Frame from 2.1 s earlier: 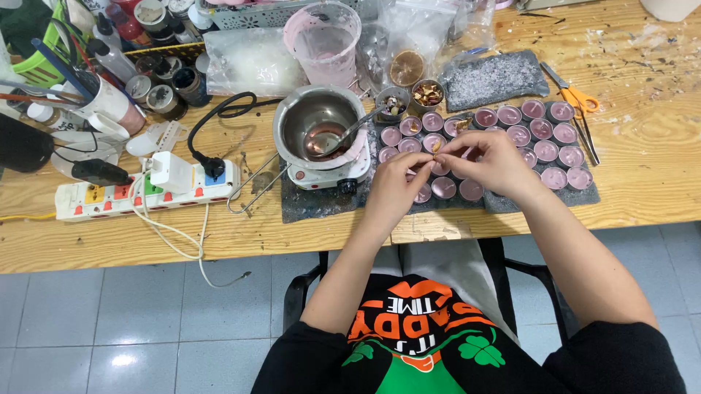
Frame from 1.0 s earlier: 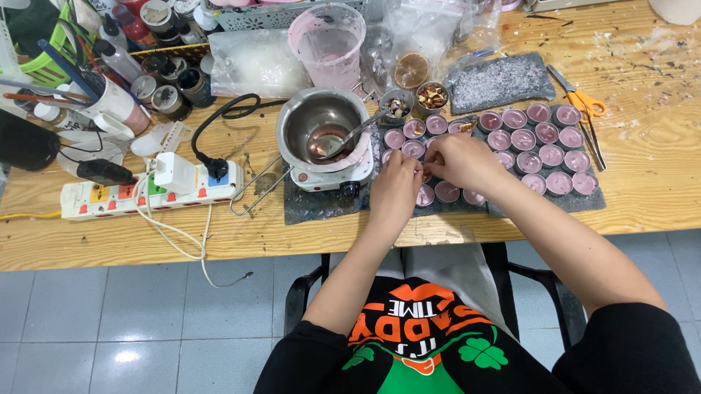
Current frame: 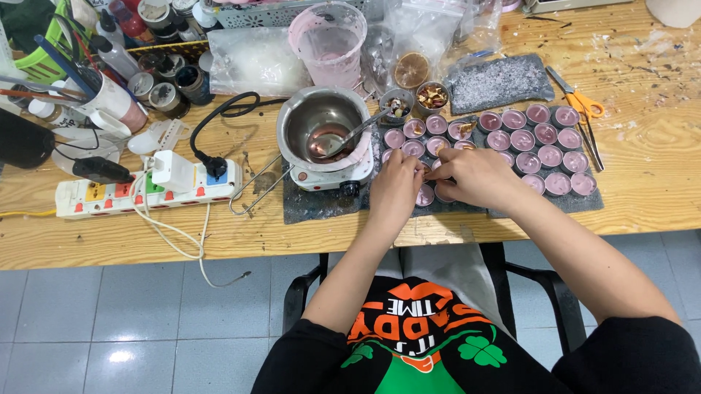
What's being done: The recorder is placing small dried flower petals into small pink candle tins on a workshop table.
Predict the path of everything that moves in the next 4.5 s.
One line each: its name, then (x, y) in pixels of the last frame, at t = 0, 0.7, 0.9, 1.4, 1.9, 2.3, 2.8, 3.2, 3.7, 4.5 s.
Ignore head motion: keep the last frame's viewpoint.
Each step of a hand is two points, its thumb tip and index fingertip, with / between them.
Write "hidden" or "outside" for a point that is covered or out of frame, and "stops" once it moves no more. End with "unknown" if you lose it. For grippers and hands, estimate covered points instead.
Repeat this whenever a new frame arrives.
dried orange-brown petal piece: hidden (432, 169) (446, 167) stops
dried orange-brown petal wedge: hidden hidden hidden hidden (444, 97) (460, 147) (461, 189) (443, 195) stops
left hand: (422, 174)/(417, 169) (423, 175)/(418, 169) (429, 168)/(424, 162) (435, 135)/(432, 110) (441, 122)/(432, 100) (460, 155)/(461, 148) (452, 194)/(450, 187) (440, 183)/(442, 178) (433, 195)/(440, 187) (435, 197)/(438, 189)
right hand: (439, 188)/(431, 180) (442, 175)/(439, 169) (454, 141)/(455, 132) (442, 103)/(436, 94) (454, 97)/(451, 92) (471, 149)/(467, 143) (473, 196)/(470, 185) (451, 201)/(452, 197) (451, 210)/(448, 196) (456, 214)/(448, 196)

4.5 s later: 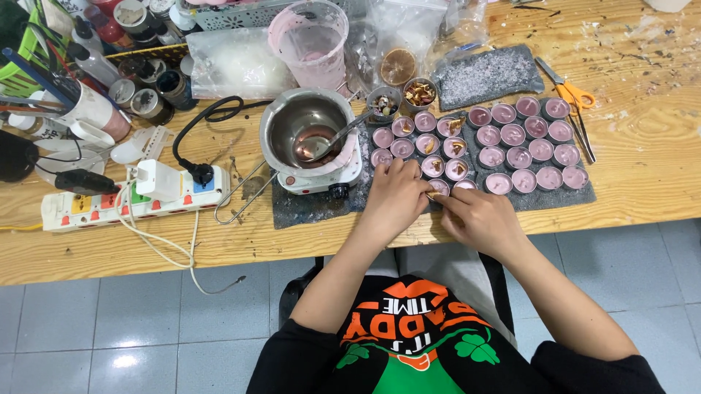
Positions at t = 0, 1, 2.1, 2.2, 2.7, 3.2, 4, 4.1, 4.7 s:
dried orange-brown petal wedge: hidden hidden (436, 94) (440, 104) (488, 178) (462, 188) stops
dried golden-brown petal piece: hidden hidden hidden hidden (491, 175) (485, 173) (475, 170) (481, 168) (499, 152)
left hand: (425, 198)/(428, 190) (424, 139)/(420, 115) (424, 127)/(414, 101) (424, 128)/(419, 106) (468, 201)/(470, 185) (449, 201)/(452, 188) (449, 204)/(458, 187) stops
right hand: (446, 215)/(437, 197) (437, 96)/(432, 89) (441, 95)/(438, 97) (449, 105)/(446, 105) (499, 178)/(493, 172) (469, 188)/(462, 182) (481, 175)/(478, 167) (486, 173)/(483, 164) (506, 157)/(504, 145)

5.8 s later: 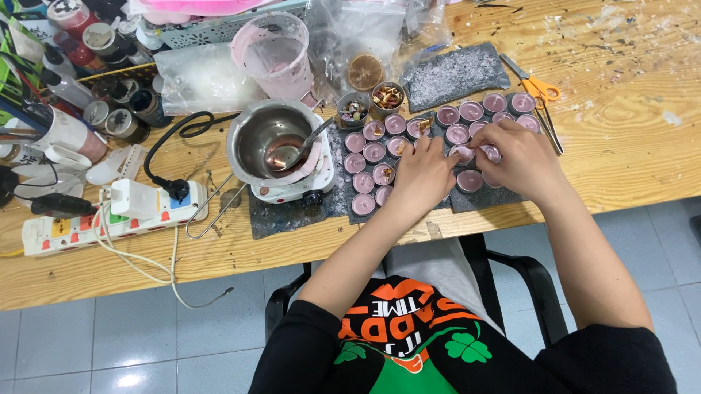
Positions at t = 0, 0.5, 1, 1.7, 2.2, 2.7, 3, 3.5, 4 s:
dried brown petal piece: hidden hidden hidden hidden (394, 91) (449, 90) (463, 95) (459, 131) (454, 134)
left hand: (449, 176)/(457, 156) (451, 175)/(455, 156) (449, 176)/(456, 157) (391, 140)/(378, 106) (392, 136)/(381, 107) (400, 136)/(396, 110) (430, 138)/(432, 118) (448, 135)/(452, 127) (448, 133)/(451, 129)
right hand: (478, 156)/(478, 145) (472, 163)/(474, 150) (467, 155)/(469, 143) (400, 107)/(397, 97) (401, 95)/(400, 90) (452, 95)/(453, 89) (468, 99)/(470, 92) (467, 135)/(468, 123) (464, 142)/(461, 130)

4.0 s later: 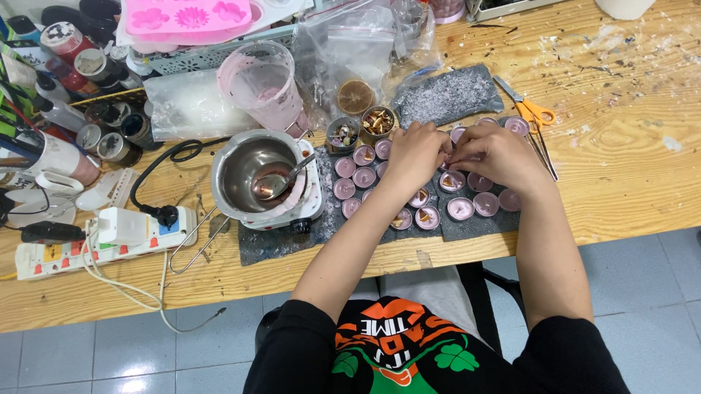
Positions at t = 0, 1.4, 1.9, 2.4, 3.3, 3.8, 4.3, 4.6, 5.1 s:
long dried orange petal piece: hidden hidden hidden hidden (379, 112) (388, 123) (404, 175) (383, 218) (362, 232)
left hand: (441, 159)/(444, 155) (448, 163)/(446, 159) (376, 144)/(369, 126) (381, 153)/(373, 134) (381, 149)/(370, 130) (386, 143)/(380, 132) (395, 194)/(397, 181) (369, 232)/(376, 217) (356, 245)/(354, 239)
right hand: (457, 171)/(454, 158) (468, 171)/(462, 159) (434, 137)/(431, 129) (391, 130)/(383, 122) (388, 120)/(377, 109) (396, 121)/(394, 116) (417, 173)/(416, 165) (397, 222)/(389, 211) (373, 240)/(369, 232)

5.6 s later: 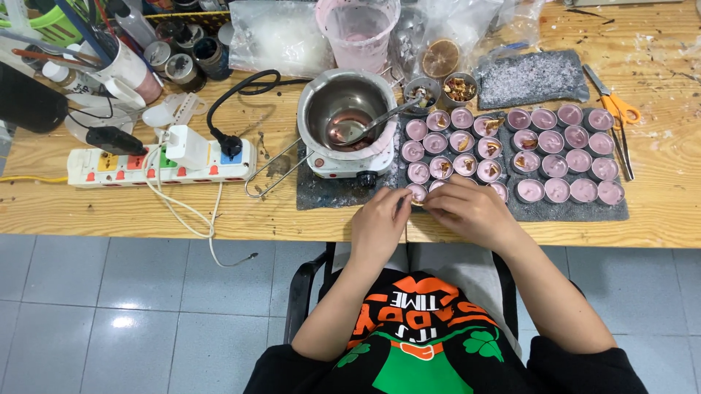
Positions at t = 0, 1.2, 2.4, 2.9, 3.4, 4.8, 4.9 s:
small dried golden petal piece: hidden hidden hidden (471, 83) (492, 114) (539, 188) (540, 187)
left hand: (410, 202)/(408, 195) (409, 213)/(407, 200) (473, 145)/(462, 126) (469, 132)/(462, 111) (488, 123)/(483, 111) (527, 189)/(525, 182) (529, 189)/(527, 181)
right hand: (432, 213)/(430, 206) (430, 216)/(422, 202) (452, 98)/(453, 86) (478, 87)/(475, 84) (503, 122)/(497, 116) (549, 189)/(551, 181) (552, 194)/(554, 187)

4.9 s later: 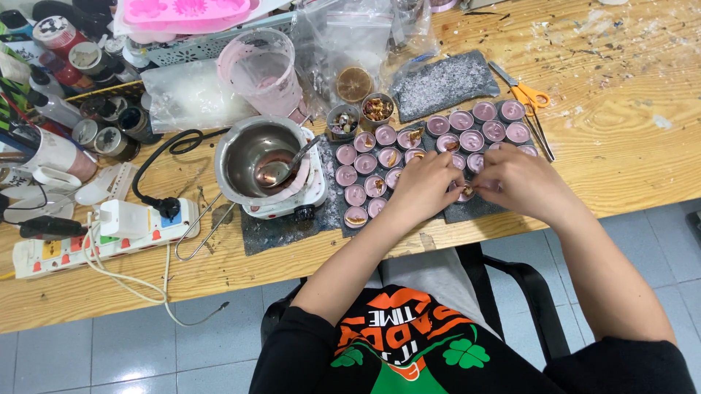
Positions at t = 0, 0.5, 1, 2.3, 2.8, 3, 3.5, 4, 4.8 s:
small dried dark red petal piece: hidden hidden hidden hidden hidden (382, 108) (407, 114) (392, 130) (392, 134)
left hand: (460, 193)/(456, 186) (459, 193)/(455, 188) (393, 139)/(379, 121) (379, 145)/(368, 120) (379, 142)/(367, 119) (378, 137)/(368, 119) (382, 143)/(381, 127) (386, 146)/(386, 135) (386, 146)/(386, 137)
right hand: (480, 194)/(481, 187) (482, 204)/(482, 197) (466, 175)/(463, 166) (378, 119)/(377, 109) (380, 116)/(381, 108) (388, 113)/(388, 105) (418, 118)/(411, 110) (400, 136)/(401, 125) (405, 144)/(398, 136)

